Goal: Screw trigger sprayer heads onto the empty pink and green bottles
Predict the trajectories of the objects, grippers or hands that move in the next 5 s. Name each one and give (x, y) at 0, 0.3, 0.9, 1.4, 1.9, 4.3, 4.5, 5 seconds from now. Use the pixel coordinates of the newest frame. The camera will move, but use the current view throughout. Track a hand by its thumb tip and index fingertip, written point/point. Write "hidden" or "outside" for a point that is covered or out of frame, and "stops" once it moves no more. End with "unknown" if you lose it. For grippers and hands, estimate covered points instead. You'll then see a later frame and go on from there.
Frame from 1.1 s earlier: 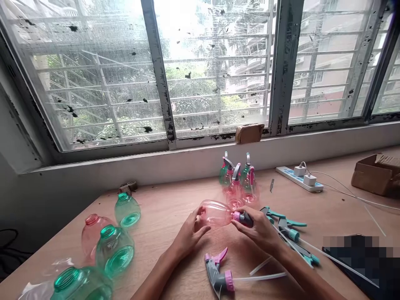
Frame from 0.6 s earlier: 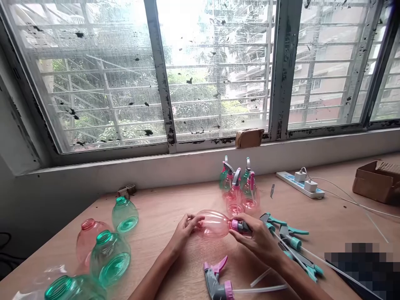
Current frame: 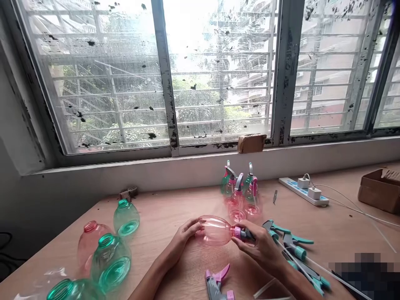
left hand: (201, 225)/(205, 219) (196, 221)/(204, 217) (196, 220)/(203, 217) (198, 225)/(203, 215) (201, 231)/(204, 215) (202, 237)/(205, 215) (195, 223)/(207, 220) (200, 230)/(208, 219)

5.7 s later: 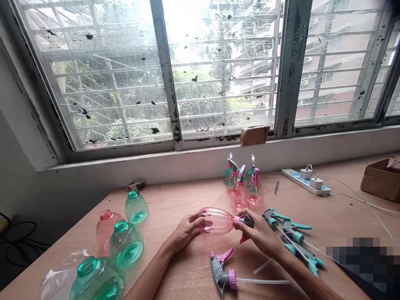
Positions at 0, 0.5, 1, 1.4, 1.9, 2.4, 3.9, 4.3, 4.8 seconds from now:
pink translucent bottle: (217, 221) (220, 219) (216, 207) (215, 203) (219, 195) (216, 195) stops
grey and pink trigger sprayer head: (246, 221) (251, 215) (231, 183) (217, 178) (220, 173) (215, 173) stops
green translucent bottle: (126, 244) (126, 244) (126, 244) (126, 244) (126, 244) (126, 244) (182, 232) (204, 225) (219, 217)
grey and teal trigger sprayer head: (270, 216) (270, 216) (270, 216) (270, 216) (270, 216) (270, 216) (253, 205) (257, 195) (257, 185)
left hand: (206, 218)/(212, 212) (211, 228)/(207, 203) (217, 224)/(207, 211) (216, 213)/(209, 203) (225, 208)/(210, 192) (193, 227)/(185, 211) (170, 214)/(185, 205) (211, 236)/(200, 210) (218, 234)/(214, 207)
right hand: (234, 221)/(237, 223) (239, 219)/(242, 207) (245, 208)/(249, 193) (240, 215)/(239, 200) (238, 223)/(239, 204) (231, 243)/(226, 226) (252, 208)/(249, 203) (258, 198)/(256, 197) (263, 196)/(263, 191)

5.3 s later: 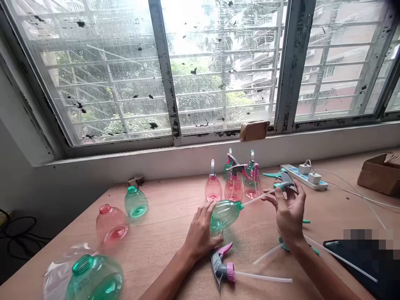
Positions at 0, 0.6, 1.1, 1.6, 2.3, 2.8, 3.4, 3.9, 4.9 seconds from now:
grey and teal trigger sprayer head: (284, 179) (250, 194) (253, 195) (251, 196) (255, 197) (250, 200) stops
left hand: (217, 234)/(219, 203) (220, 233)/(218, 203) (218, 219)/(210, 199) (223, 229)/(209, 201) (223, 231)/(212, 201) (207, 207)/(219, 212) (211, 214)/(215, 205) (204, 209)/(213, 201) unknown
right hand: (276, 188)/(293, 177) (242, 205)/(253, 185) (242, 205)/(247, 190) (241, 206)/(247, 214) (243, 203)/(251, 214) (240, 210)/(238, 213) (239, 211)/(240, 212) (241, 210)/(239, 209) (242, 209)/(240, 210)

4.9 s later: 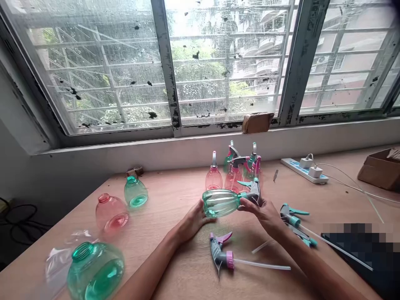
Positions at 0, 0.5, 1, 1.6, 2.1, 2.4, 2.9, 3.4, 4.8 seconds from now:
right hand: (242, 200)/(240, 201) (242, 201)/(241, 199) (244, 200)/(239, 196) (247, 198)/(241, 192) (242, 202)/(241, 206) (244, 200)/(243, 206) (244, 200)/(243, 205) stops

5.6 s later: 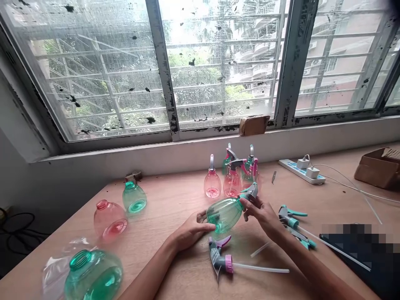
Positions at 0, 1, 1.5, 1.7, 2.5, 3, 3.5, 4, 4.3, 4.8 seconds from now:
green translucent bottle: (224, 215) (227, 213) (228, 224) (225, 222) (213, 212) (220, 216) (221, 220) (223, 223) stops
grey and teal trigger sprayer head: (251, 193) (253, 191) (249, 194) (238, 191) (217, 187) (224, 191) (220, 199) (217, 194) (219, 193) (218, 190)
left hand: (217, 230)/(220, 206) (213, 217)/(221, 210) (221, 239)/(225, 214) (227, 244)/(224, 211) (220, 228)/(215, 199) (222, 235)/(218, 200) (223, 238)/(220, 204) (223, 241)/(220, 202) (223, 242)/(222, 205) (225, 241)/(222, 206)
right hand: (242, 200)/(241, 203) (244, 198)/(242, 200) (239, 203)/(238, 205) (227, 206)/(229, 207) (219, 206)/(216, 195) (223, 201)/(217, 194) (219, 204)/(218, 198) stops

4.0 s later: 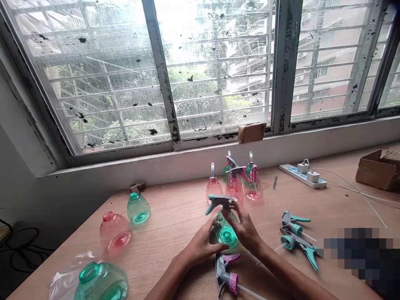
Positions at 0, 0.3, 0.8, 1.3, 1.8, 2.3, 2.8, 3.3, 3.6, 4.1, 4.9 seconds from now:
green translucent bottle: (227, 231) (228, 232) (227, 231) (225, 222) (223, 224) (226, 225) (225, 221) (228, 215) (236, 206) stops
grey and teal trigger sprayer head: (219, 202) (222, 200) (220, 198) (248, 192) (246, 195) (247, 195) (245, 194) (224, 189) (233, 181) stops
green translucent bottle: (138, 209) (138, 209) (138, 209) (138, 209) (138, 209) (138, 209) (138, 209) (138, 209) (138, 209) (134, 204) (192, 207)
left hand: (228, 250)/(223, 210) (229, 251)/(225, 212) (230, 250)/(226, 214) (223, 233)/(211, 203) (215, 222)/(222, 214) (231, 236)/(218, 217) (231, 238)/(218, 211) (229, 236)/(215, 210) (191, 205)/(181, 193) (148, 200)/(119, 206) (197, 213)/(185, 202)
right hand: (223, 210)/(221, 207) (225, 210)/(220, 207) (224, 210)/(221, 209) (242, 196)/(234, 203) (235, 200)/(231, 207) (239, 197)/(238, 205) (238, 196)/(232, 200) (221, 213)/(229, 196) (230, 204)/(241, 189) (229, 210)/(234, 200) (222, 265)/(223, 250)

